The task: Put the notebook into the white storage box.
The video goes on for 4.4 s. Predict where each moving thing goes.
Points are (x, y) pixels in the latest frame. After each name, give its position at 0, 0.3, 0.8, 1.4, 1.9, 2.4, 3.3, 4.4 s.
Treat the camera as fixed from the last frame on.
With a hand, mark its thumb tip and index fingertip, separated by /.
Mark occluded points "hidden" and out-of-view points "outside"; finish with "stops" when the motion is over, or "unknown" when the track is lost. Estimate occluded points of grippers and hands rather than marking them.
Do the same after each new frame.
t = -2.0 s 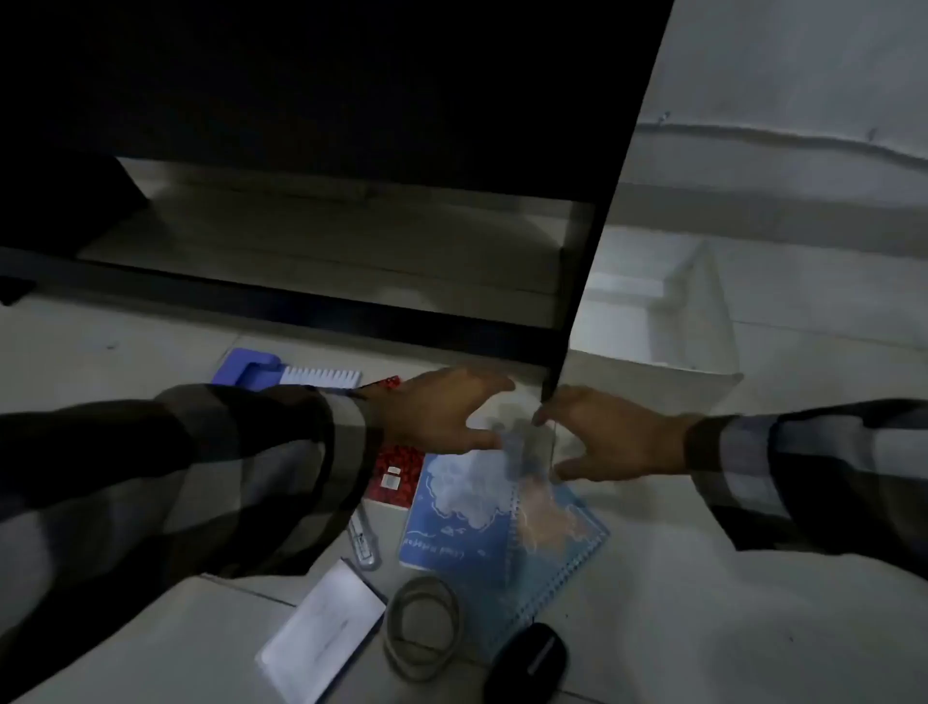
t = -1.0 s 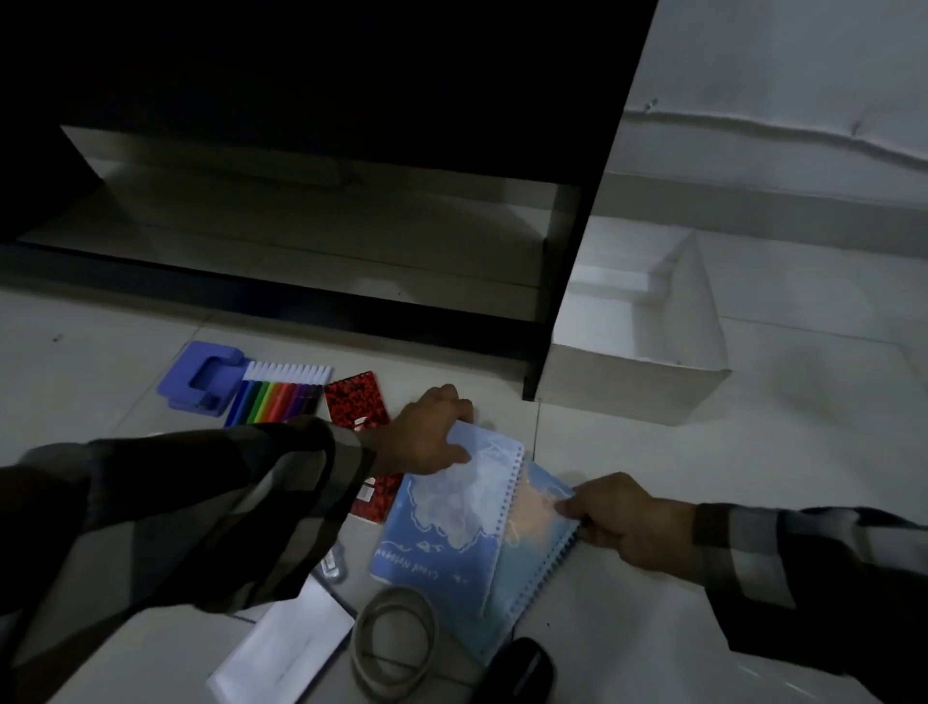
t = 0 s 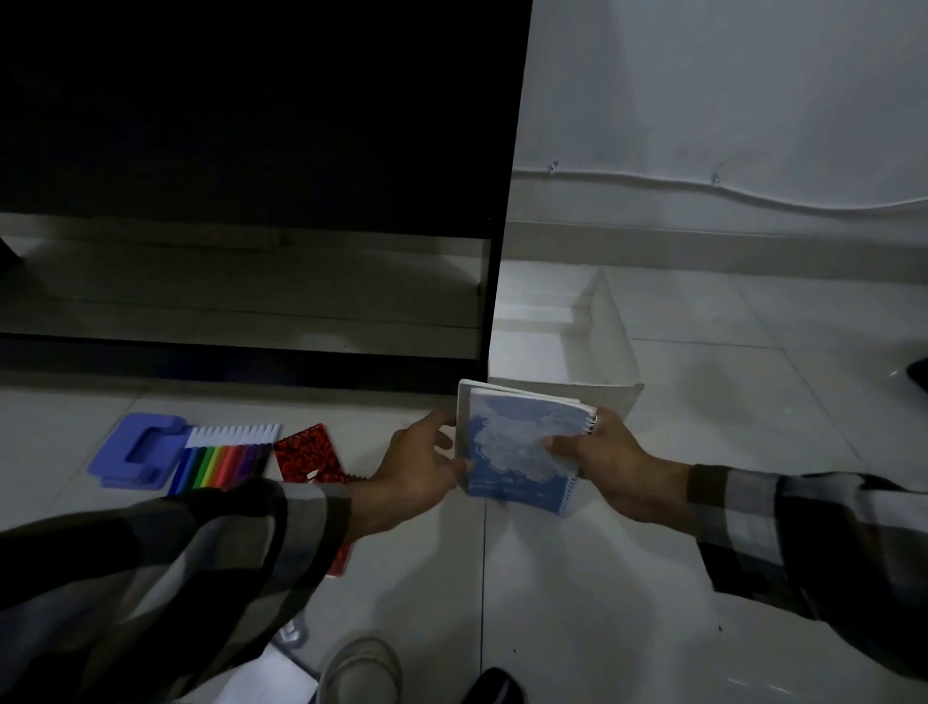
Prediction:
blue spiral notebooks: (522, 447) (519, 441) (544, 397) (663, 240) (574, 290) (546, 307) (542, 338) (535, 339)
left hand: (471, 460)/(463, 426) (471, 437)/(477, 411) (488, 391)/(492, 396) (542, 427)/(533, 398) (551, 457)/(548, 416) (544, 485)/(548, 425) (542, 488)/(545, 429) (529, 521)/(547, 423)
right hand: (539, 438)/(538, 416) (542, 447)/(546, 421) (579, 401)/(593, 398) (693, 261)/(705, 262) (598, 287)/(604, 283) (562, 289)/(571, 290) (532, 317)/(503, 307) (543, 331)/(540, 291)

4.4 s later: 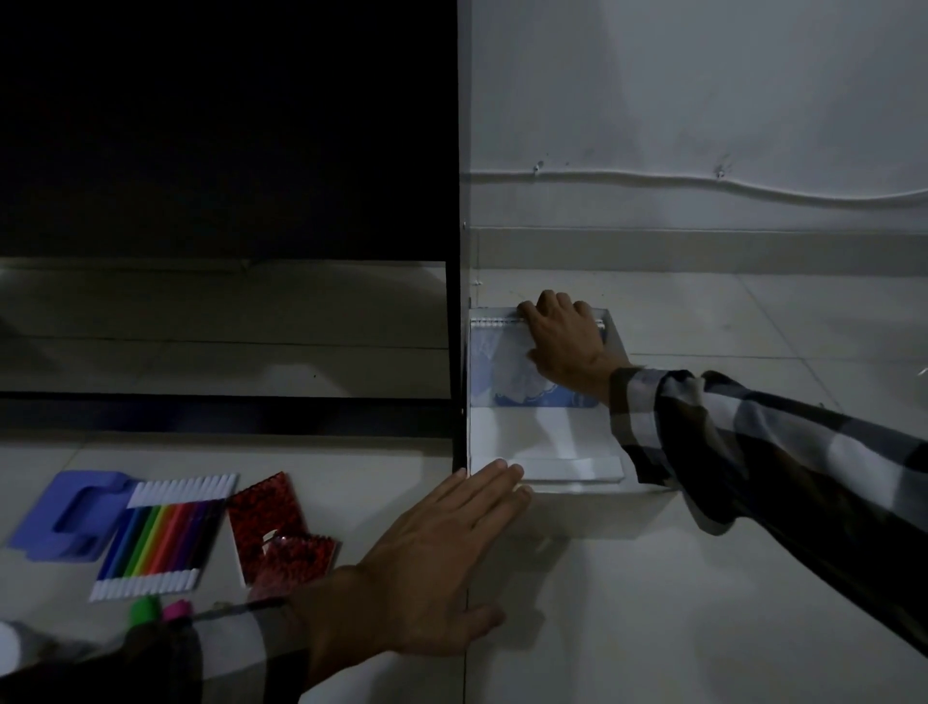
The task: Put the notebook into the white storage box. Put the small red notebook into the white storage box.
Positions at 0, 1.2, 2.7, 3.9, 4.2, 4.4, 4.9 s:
blue spiral notebooks: (522, 366) (535, 363) (543, 362) stops
small red notebooks: (278, 537) (278, 537) (278, 537) (246, 528) (279, 556) (299, 571) (470, 495)
left hand: (513, 611)/(532, 483) (507, 597)/(525, 479) (241, 647)/(246, 575) (244, 531)/(244, 533) (270, 570)/(271, 569) (295, 567)/(296, 549) (438, 466)/(426, 451)
right hand: (531, 356)/(526, 311) (524, 427)/(519, 395) (317, 679)/(326, 620) (260, 528)/(276, 516) (290, 554)/(293, 552) (301, 576)/(295, 570) (472, 478)/(452, 462)

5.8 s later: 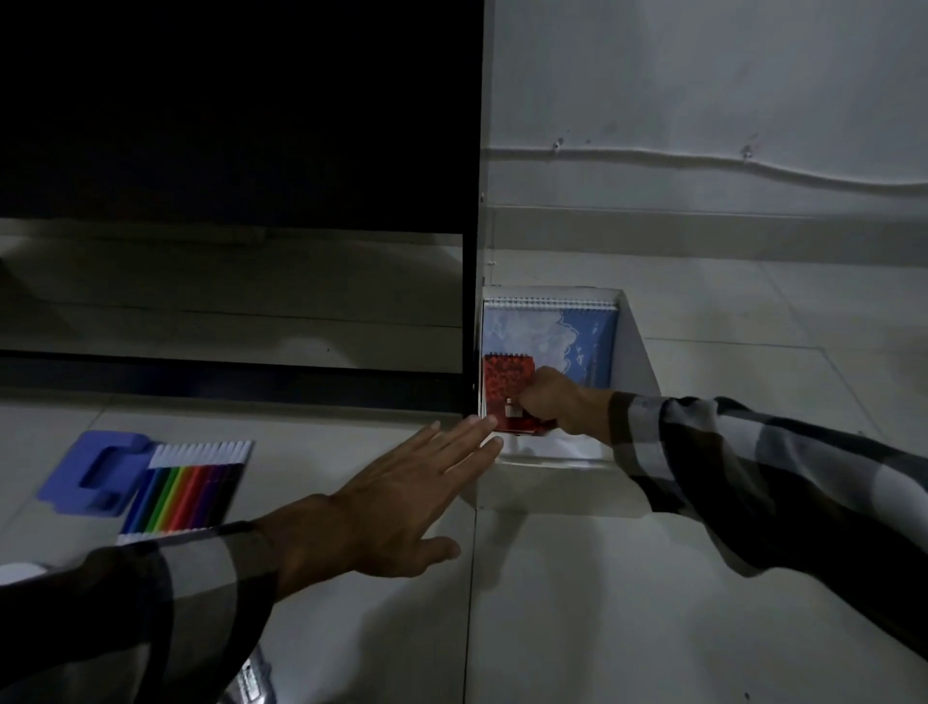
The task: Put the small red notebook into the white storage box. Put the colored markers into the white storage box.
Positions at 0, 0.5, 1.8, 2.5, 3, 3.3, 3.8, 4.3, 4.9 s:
small red notebooks: (512, 392) (499, 384) (497, 393) (502, 378) (510, 344) (509, 360) (508, 353) (503, 360) (503, 360)
left hand: (468, 546)/(500, 435) (468, 547)/(498, 436) (479, 544)/(505, 434) (482, 547)/(506, 435) (481, 547)/(505, 433) (479, 547)/(506, 434) (479, 547)/(506, 435) (437, 544)/(442, 429) (291, 547)/(272, 453)
right hand: (516, 396)/(515, 407) (480, 420)/(497, 360) (501, 411)/(512, 362) (490, 373)/(514, 355) (513, 356)/(516, 334) (525, 355)/(529, 345) (504, 389)/(520, 395) (497, 368)/(521, 359) (347, 513)/(344, 476)

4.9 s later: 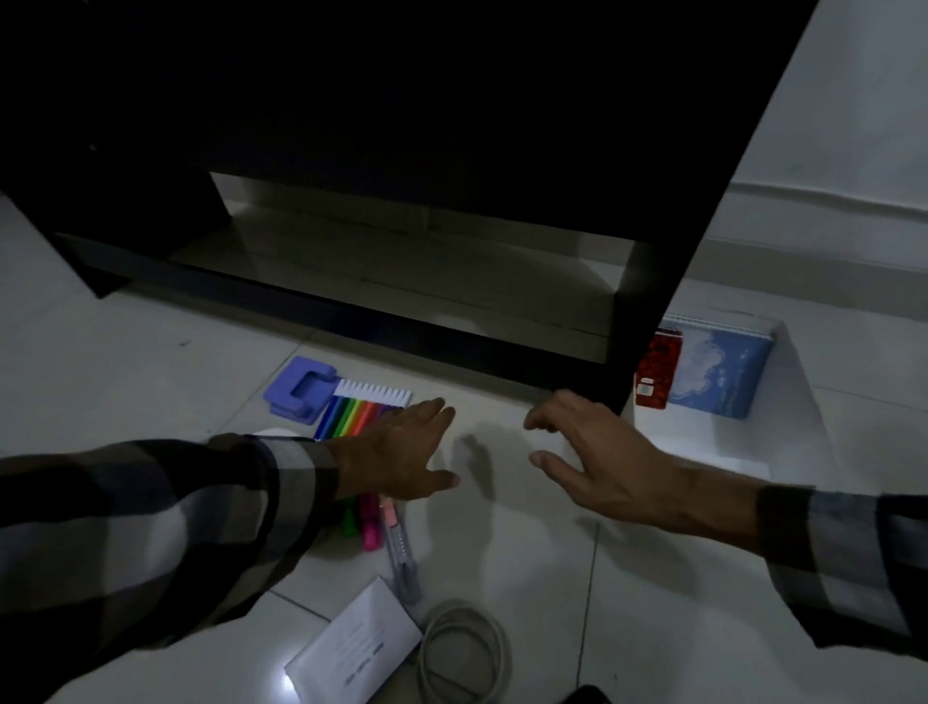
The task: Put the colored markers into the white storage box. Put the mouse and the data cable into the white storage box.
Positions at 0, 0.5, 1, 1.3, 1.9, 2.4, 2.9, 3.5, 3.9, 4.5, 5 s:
pack of colored markers: (355, 412) (375, 407) (404, 420) (447, 428) (487, 457) (690, 453) (759, 372) (722, 372) stops
left hand: (460, 476)/(448, 400) (399, 431)/(375, 436) (427, 435)/(405, 423) (455, 436)/(436, 426) (455, 417)/(466, 429) (633, 404)/(647, 414) (678, 518)/(670, 434) (687, 505)/(678, 435) (686, 511)/(679, 435) (584, 530)/(595, 451) outside/(501, 612)
right hand: (533, 452)/(529, 425) (461, 456)/(461, 435) (481, 459)/(487, 446) (466, 438)/(490, 422) (505, 486)/(504, 456) (727, 416)/(740, 389) (806, 342)/(816, 333) (751, 350)/(774, 334) (723, 375)/(730, 336) (659, 422)/(659, 406) (584, 703)/(533, 641)

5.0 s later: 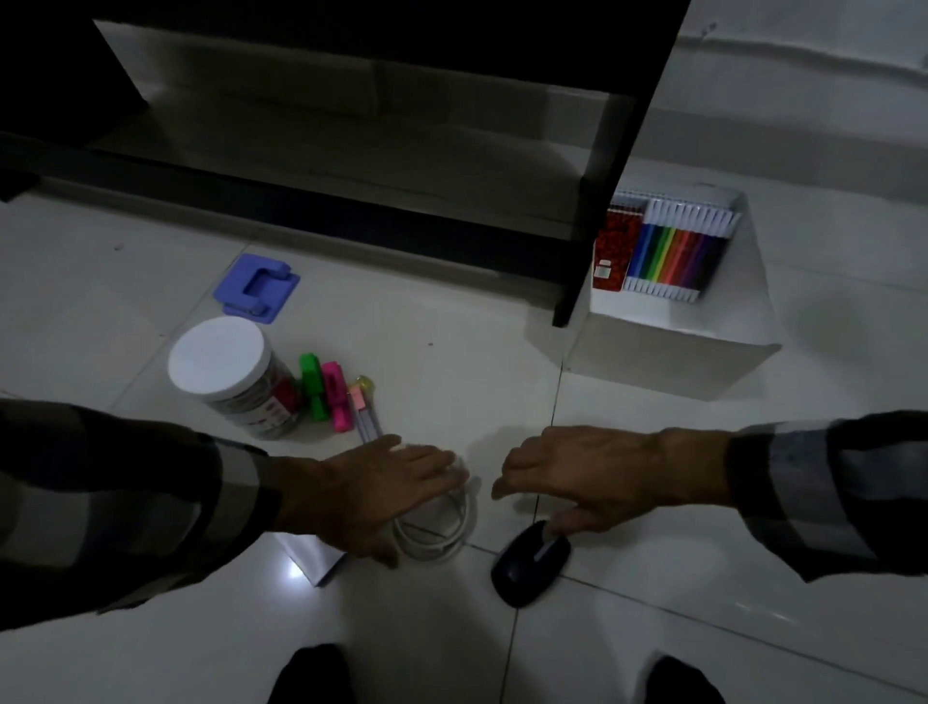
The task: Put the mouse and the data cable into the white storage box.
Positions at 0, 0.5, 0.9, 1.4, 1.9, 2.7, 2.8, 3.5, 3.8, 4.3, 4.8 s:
black computer mouse: (529, 565) (526, 570) (563, 451) (714, 250) (672, 334) (675, 332) (681, 329) stops
coiled white data cable: (431, 520) (445, 523) (482, 467) (535, 358) (569, 328) (582, 312) (589, 310) (668, 257) (623, 268) (604, 290) (604, 290)
left hand: (404, 561)/(465, 468) (412, 554)/(491, 485) (453, 494)/(506, 443) (535, 395)/(572, 313) (576, 361)/(605, 281) (595, 350)/(616, 263) (601, 348)/(621, 253) (638, 350)/(641, 246) (604, 384)/(625, 283) stops
right hand: (536, 527)/(493, 486) (556, 582)/(515, 530) (569, 484)/(561, 436) (703, 279)/(719, 246) (688, 345)/(679, 326) (683, 348)/(681, 322) (670, 336)/(671, 303) (691, 254)/(693, 254) (638, 264)/(652, 265) (625, 290)/(625, 273) (630, 291)/(623, 282)

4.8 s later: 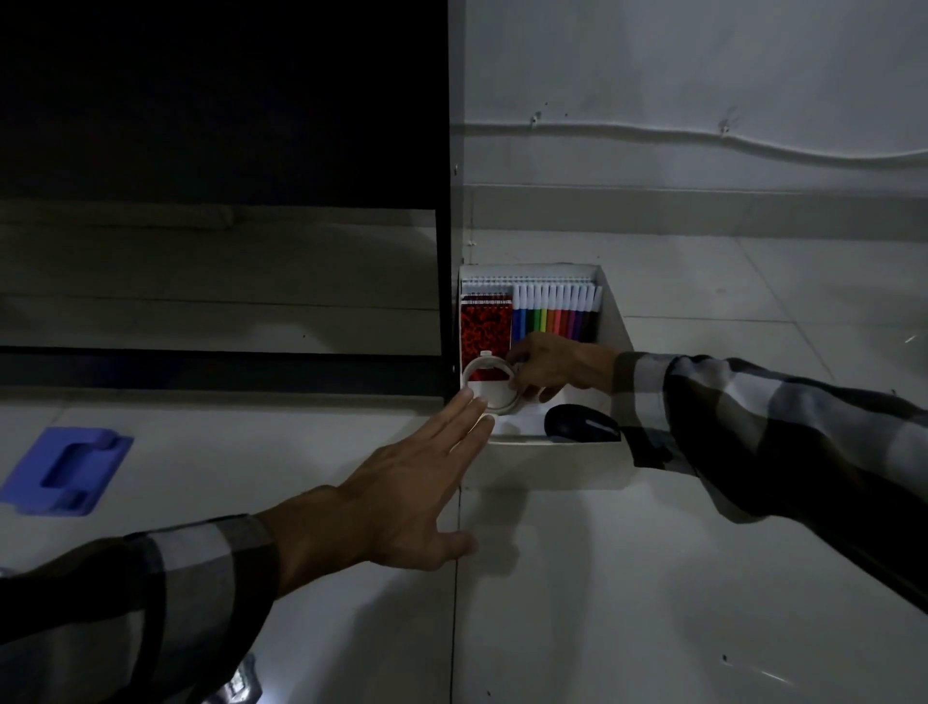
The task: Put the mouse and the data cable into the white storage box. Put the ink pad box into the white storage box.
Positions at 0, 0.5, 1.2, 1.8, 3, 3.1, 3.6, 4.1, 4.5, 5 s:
white and pink ink pad box: hidden hidden hidden hidden outside outside outside (481, 561) (584, 360) (553, 352)
left hand: (484, 540)/(493, 407) (481, 540)/(493, 406) (481, 541)/(494, 409) (473, 536)/(482, 406) outside outside (242, 689)/(246, 666) (462, 546)/(470, 506) (487, 542)/(499, 425) (467, 574)/(505, 466)
right hand: (514, 385)/(508, 372) (502, 362)/(517, 367) (512, 379)/(521, 381) (509, 383)/(514, 380) outside/(246, 654) outside/(254, 659) (287, 594)/(331, 617) (492, 482)/(479, 477) (609, 340)/(597, 312) (542, 330)/(560, 317)

